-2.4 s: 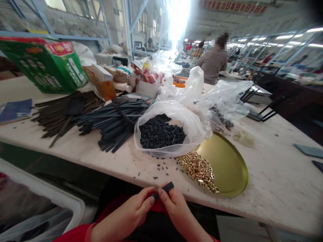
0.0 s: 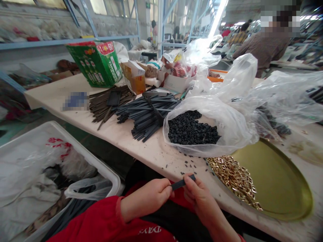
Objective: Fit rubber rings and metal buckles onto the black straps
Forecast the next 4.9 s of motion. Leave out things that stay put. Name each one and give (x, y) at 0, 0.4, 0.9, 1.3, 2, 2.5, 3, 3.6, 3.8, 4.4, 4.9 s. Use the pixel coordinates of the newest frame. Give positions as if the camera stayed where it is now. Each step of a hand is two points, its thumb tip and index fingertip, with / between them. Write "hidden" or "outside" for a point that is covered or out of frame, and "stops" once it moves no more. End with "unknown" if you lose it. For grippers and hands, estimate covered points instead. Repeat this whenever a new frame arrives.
black strap: (178, 184) (177, 183) (172, 185) (173, 187) (176, 191) (177, 190) (176, 170) (181, 185) (179, 185) (180, 175) (180, 175)
gold metal buckle: hidden hidden hidden hidden hidden hidden (187, 186) (187, 191) (187, 194) hidden hidden
left hand: (172, 189)/(172, 199) (170, 189)/(171, 193) (170, 187)/(170, 200) (170, 190)/(172, 201) (174, 193)/(171, 206) (173, 196)/(180, 198) (174, 172)/(174, 178) (189, 191)/(189, 193) (187, 190)/(188, 190) (175, 177)/(175, 186) (177, 176)/(176, 185)
right hand: (184, 177)/(184, 182) (188, 179)/(191, 187) (194, 174)/(194, 180) (188, 174)/(187, 178) (183, 187)/(183, 190) (186, 183)/(184, 185) (187, 168)/(180, 168) (190, 185)/(185, 171) (187, 190)/(182, 176) (190, 167)/(184, 163) (186, 166)/(188, 156)

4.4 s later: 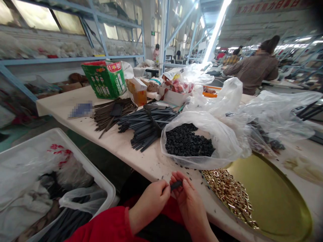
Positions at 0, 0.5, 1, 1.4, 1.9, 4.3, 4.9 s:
black strap: (175, 186) (175, 186) (170, 194) (173, 196) (174, 192) (168, 177) (167, 178)
gold metal buckle: hidden hidden (171, 191) (168, 197) (169, 193) hidden hidden
left hand: (170, 188)/(169, 198) (172, 187)/(171, 197) (170, 202)/(173, 199) (172, 202)/(169, 206) (171, 196)/(168, 202) (172, 174)/(168, 181) (168, 178)/(169, 185)
right hand: (184, 178)/(179, 174) (181, 177)/(183, 168) (174, 191)/(173, 185) (173, 198)/(171, 197) (174, 193)/(172, 192) (190, 146)/(187, 146) (178, 173)/(178, 172)

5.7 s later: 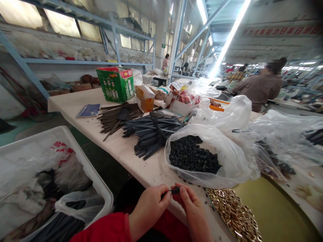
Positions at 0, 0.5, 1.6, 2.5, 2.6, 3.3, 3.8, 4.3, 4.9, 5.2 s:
black strap: (171, 192) (168, 194) (171, 188) (170, 194) (170, 196) (174, 192) hidden hidden (175, 212) (169, 211)
left hand: (170, 194)/(170, 203) (167, 194)/(168, 203) (173, 190)/(174, 195) unknown

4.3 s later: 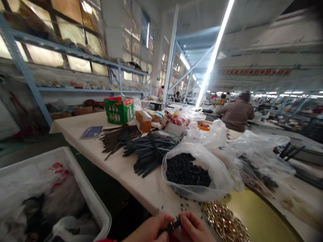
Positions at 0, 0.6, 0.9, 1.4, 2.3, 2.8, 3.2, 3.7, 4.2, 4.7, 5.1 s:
black strap: hidden (173, 222) (167, 224) (169, 230) outside outside outside outside outside outside outside
gold metal buckle: hidden (173, 220) (174, 223) (182, 223) hidden hidden hidden outside hidden hidden hidden
black rubber ring: hidden hidden hidden (174, 231) outside outside outside outside hidden hidden hidden

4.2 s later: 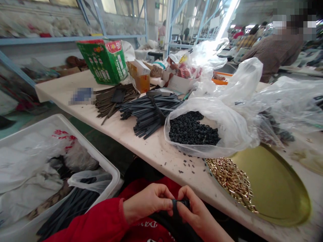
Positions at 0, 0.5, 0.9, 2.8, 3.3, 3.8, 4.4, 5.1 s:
black strap: (175, 208) (171, 209) (167, 212) (167, 153) stops
black strap: hidden hidden hidden hidden (167, 147) (165, 146) (172, 160) (180, 169)
left hand: (177, 206)/(174, 206) (171, 212)/(172, 216) (170, 220)/(173, 220) (175, 192)/(176, 196) (168, 150)/(166, 156) (162, 149)/(166, 149) (167, 163)/(169, 168) (178, 170)/(176, 178)
right hand: (174, 202)/(180, 204) (175, 209)/(178, 214) (181, 212)/(175, 204) unknown

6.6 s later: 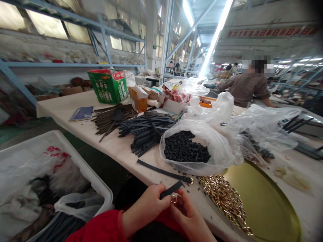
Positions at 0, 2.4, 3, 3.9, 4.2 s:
black strap: (169, 191) (176, 185) (168, 166) (169, 188) (168, 183)
gold metal buckle: (174, 198) hidden hidden (174, 190) hidden
left hand: (170, 197)/(172, 200) (173, 187)/(176, 184) (168, 167)/(167, 172) (171, 187)/(171, 194) (169, 183)/(170, 189)

